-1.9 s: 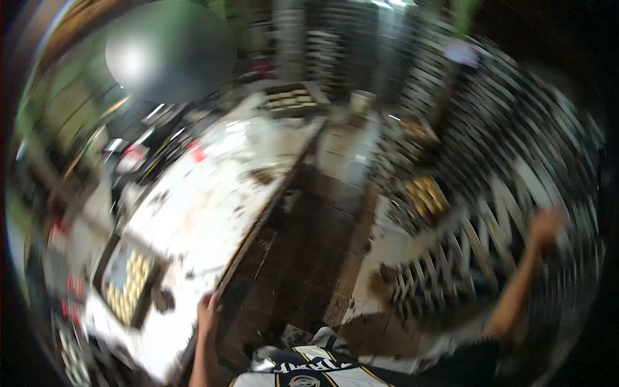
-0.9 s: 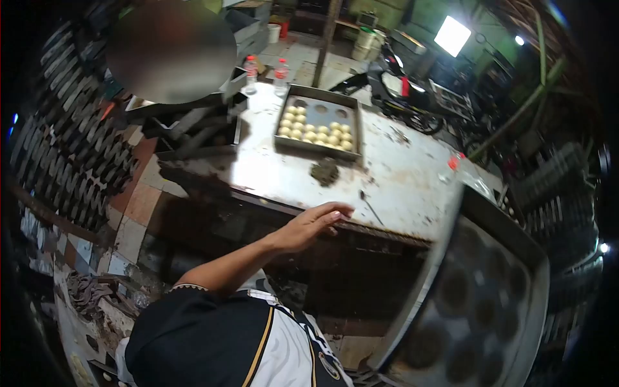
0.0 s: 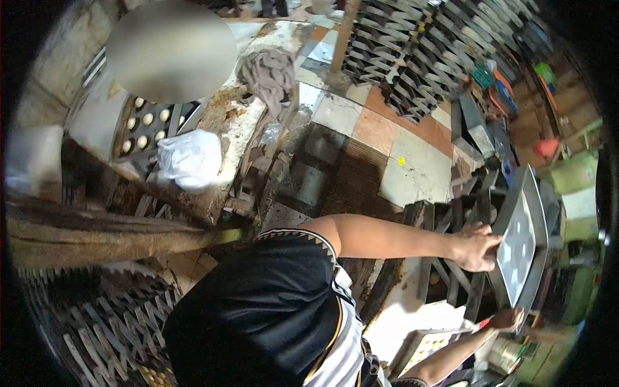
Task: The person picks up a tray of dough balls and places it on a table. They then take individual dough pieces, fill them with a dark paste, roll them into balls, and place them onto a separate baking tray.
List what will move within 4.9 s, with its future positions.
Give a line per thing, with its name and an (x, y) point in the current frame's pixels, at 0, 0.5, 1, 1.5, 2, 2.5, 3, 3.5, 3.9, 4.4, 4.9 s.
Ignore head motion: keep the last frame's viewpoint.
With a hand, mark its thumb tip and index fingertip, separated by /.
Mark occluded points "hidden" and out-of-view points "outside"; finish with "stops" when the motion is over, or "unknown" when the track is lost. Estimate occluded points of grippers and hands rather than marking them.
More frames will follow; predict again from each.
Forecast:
metal baking tray with round marks: (519, 247) (510, 239) (515, 244) stops
pale dough ball: hidden hidden (426, 363) (422, 358) (424, 358) (397, 354) (401, 348) (438, 334) (455, 317) (444, 354) (425, 363)
left hand: (489, 268)/(494, 235) (486, 282)/(502, 259) (486, 330)/(497, 314) (419, 360)/(425, 355) (428, 360)/(428, 360) (394, 364)/(397, 358) (401, 357)/(404, 348) (435, 340)/(435, 333) (447, 325)/(460, 319) (454, 353)/(447, 354) (427, 369)/(423, 368)
right hand: (517, 308)/(518, 306) (422, 374)/(427, 375) (363, 373)/(363, 373) (362, 384)/(363, 383) (382, 378)/(385, 379) (385, 378)/(387, 378) (380, 380)/(384, 379) (452, 339)/(460, 337) (450, 326)/(460, 322) (441, 364)/(444, 367) (429, 372)/(437, 370)

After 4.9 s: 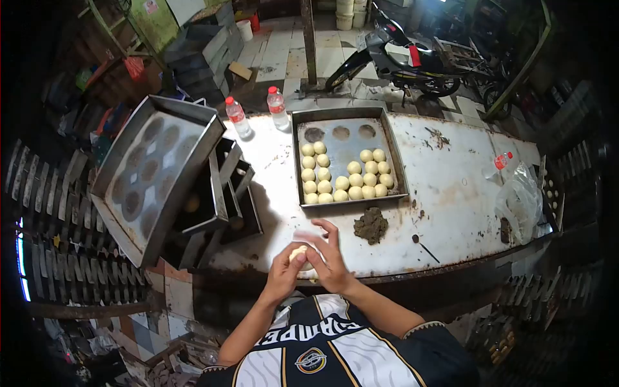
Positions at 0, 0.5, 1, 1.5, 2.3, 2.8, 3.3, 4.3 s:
pale dough ball: (299, 254) (321, 253) (338, 252) (351, 250) (160, 185) stops
pale dough ball: (341, 183) (341, 183) (341, 183) (314, 211) (226, 265) (336, 274) (331, 258) (267, 252)
small piece of dark paste: hidden hidden hidden hidden hidden hidden (386, 226) (265, 255)
left hand: (304, 254)/(311, 246) (264, 261)/(280, 265) (341, 191)/(341, 184) (315, 215)/(308, 207) (227, 270)/(229, 259) (344, 280)/(348, 272) (342, 258)/(338, 251) (274, 279)/(271, 243)
right hand: (306, 252)/(301, 235) (313, 243)/(318, 237) (334, 254)/(335, 247) (342, 239)/(343, 243) (164, 233)/(158, 204) (386, 224)/(389, 220) (384, 231)/(385, 222) (274, 267)/(270, 255)

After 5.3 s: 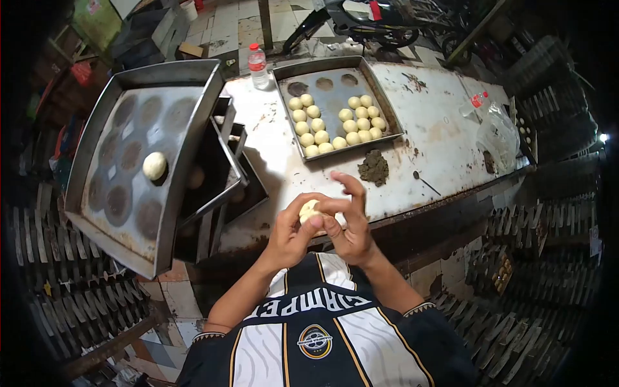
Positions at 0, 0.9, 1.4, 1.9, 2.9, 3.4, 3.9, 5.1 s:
pale dough ball: (311, 213) hidden hidden (177, 113) stops
pale dough ball: (339, 143) (345, 135) (282, 252) (259, 262) (338, 192) (337, 188) (311, 204) (320, 220)
small piece of dark paste: hidden hidden hidden hidden hidden (393, 181) (322, 186) hidden
left hand: (321, 217)/(326, 200) (346, 134)/(343, 130) (270, 252)/(276, 243) (270, 269)/(267, 260) (355, 184)/(351, 180) (356, 189)/(350, 177) (301, 198)/(314, 192) (319, 217)/(325, 205)
right hand: (322, 218)/(321, 202) (339, 203)/(338, 195) (365, 200)/(367, 200) (151, 125)/(168, 108) (381, 183)/(385, 175) (394, 181)/(394, 177) (324, 198)/(325, 186) (326, 212)/(327, 189)

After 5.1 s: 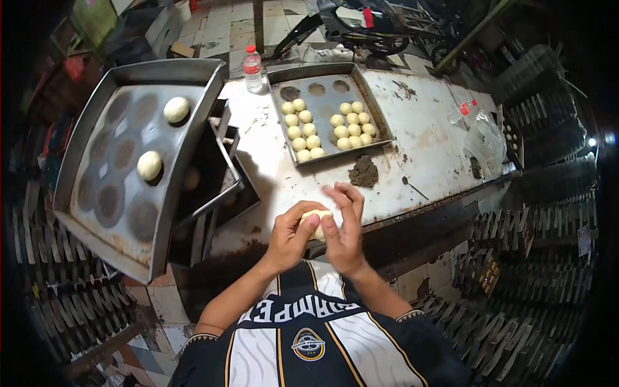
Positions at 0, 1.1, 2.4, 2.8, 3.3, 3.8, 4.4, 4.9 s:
pale dough ball: (317, 223) hidden (116, 155) stops
pale dough ball: (337, 120) (339, 152) (308, 256) (348, 208) (352, 186) (359, 188) (274, 249) (295, 215)
small piece of dark paste: hidden hidden hidden hidden (373, 178) (380, 154) hidden hidden
left hand: (318, 220)/(322, 208) (333, 155)/(331, 148) (320, 264)/(321, 250) (360, 208)/(356, 202) (367, 185)/(359, 180) (365, 183)/(368, 178) (268, 261)/(277, 238) (295, 226)/(304, 200)
right hand: (325, 215)/(327, 193) (345, 197)/(347, 191) (348, 188)/(352, 179) (371, 185)/(372, 177) (376, 182)/(377, 174) (379, 162)/(384, 151) (283, 252)/(290, 230) (297, 242)/(303, 227)

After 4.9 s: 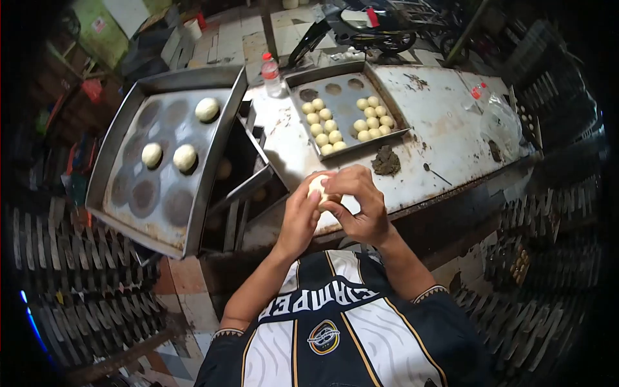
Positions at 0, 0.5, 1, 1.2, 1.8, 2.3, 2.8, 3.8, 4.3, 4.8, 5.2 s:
pale dough ball: (322, 189) (374, 202) (351, 190) (338, 184) (242, 140) (173, 209) stops
pale dough ball: (360, 125) (360, 125) (365, 122) (357, 125) (298, 240) (285, 241) (354, 212) (370, 174) (324, 185) (296, 213) (321, 191)
small piece of dark paste: hidden hidden hidden hidden hidden hidden hidden (392, 147) (330, 183) hidden hidden
left hand: (323, 193)/(329, 174) (365, 161)/(365, 163) (366, 121)/(359, 119) (359, 126)/(352, 122) (309, 241)/(308, 237) (298, 245)/(289, 235) (365, 216)/(362, 207) (382, 172)/(376, 170) (341, 202)/(331, 173) (286, 210)/(297, 197) (330, 197)/(332, 173)
right hand: (325, 210)/(329, 193) (374, 195)/(378, 188) (362, 199)/(362, 191) (379, 190)/(381, 189) (210, 157)/(197, 144) (166, 229)/(149, 201) (390, 170)/(394, 161) (390, 152)/(392, 140) (337, 196)/(332, 182) (305, 222)/(312, 209) (332, 201)/(328, 187)

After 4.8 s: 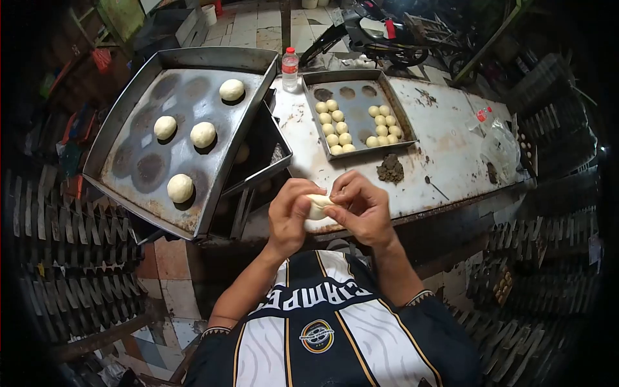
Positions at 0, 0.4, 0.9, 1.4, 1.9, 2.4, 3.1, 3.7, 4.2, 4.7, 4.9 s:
pale dough ball: (317, 205) (343, 187) (373, 201) (381, 198) (388, 195) (199, 87) stops
pale dough ball: (372, 142) (372, 142) (372, 142) (377, 133) (336, 204) (330, 212) (323, 219) (379, 183) (367, 178) (362, 179) (337, 183)
small piece of dark paste: hidden hidden hidden hidden hidden hidden hidden hidden (404, 174) (385, 153) hidden
left hand: (310, 200)/(320, 189) (357, 192)/(356, 170) (377, 161)/(373, 160) (381, 132)/(373, 131) (337, 205)/(334, 194) (334, 220)/(331, 204) (333, 221)/(329, 213) (390, 184)/(385, 178) (379, 179)/(373, 175) (357, 166)/(366, 169) (349, 198)/(342, 169)
right hand: (328, 214)/(337, 202) (352, 198)/(352, 182) (368, 198)/(372, 190) (370, 211)/(368, 205) (382, 184)/(382, 187) (202, 98)/(191, 86) (401, 190)/(406, 183) (400, 179)/(404, 171) (405, 178)/(407, 172) (383, 160)/(388, 148) (347, 198)/(343, 184)

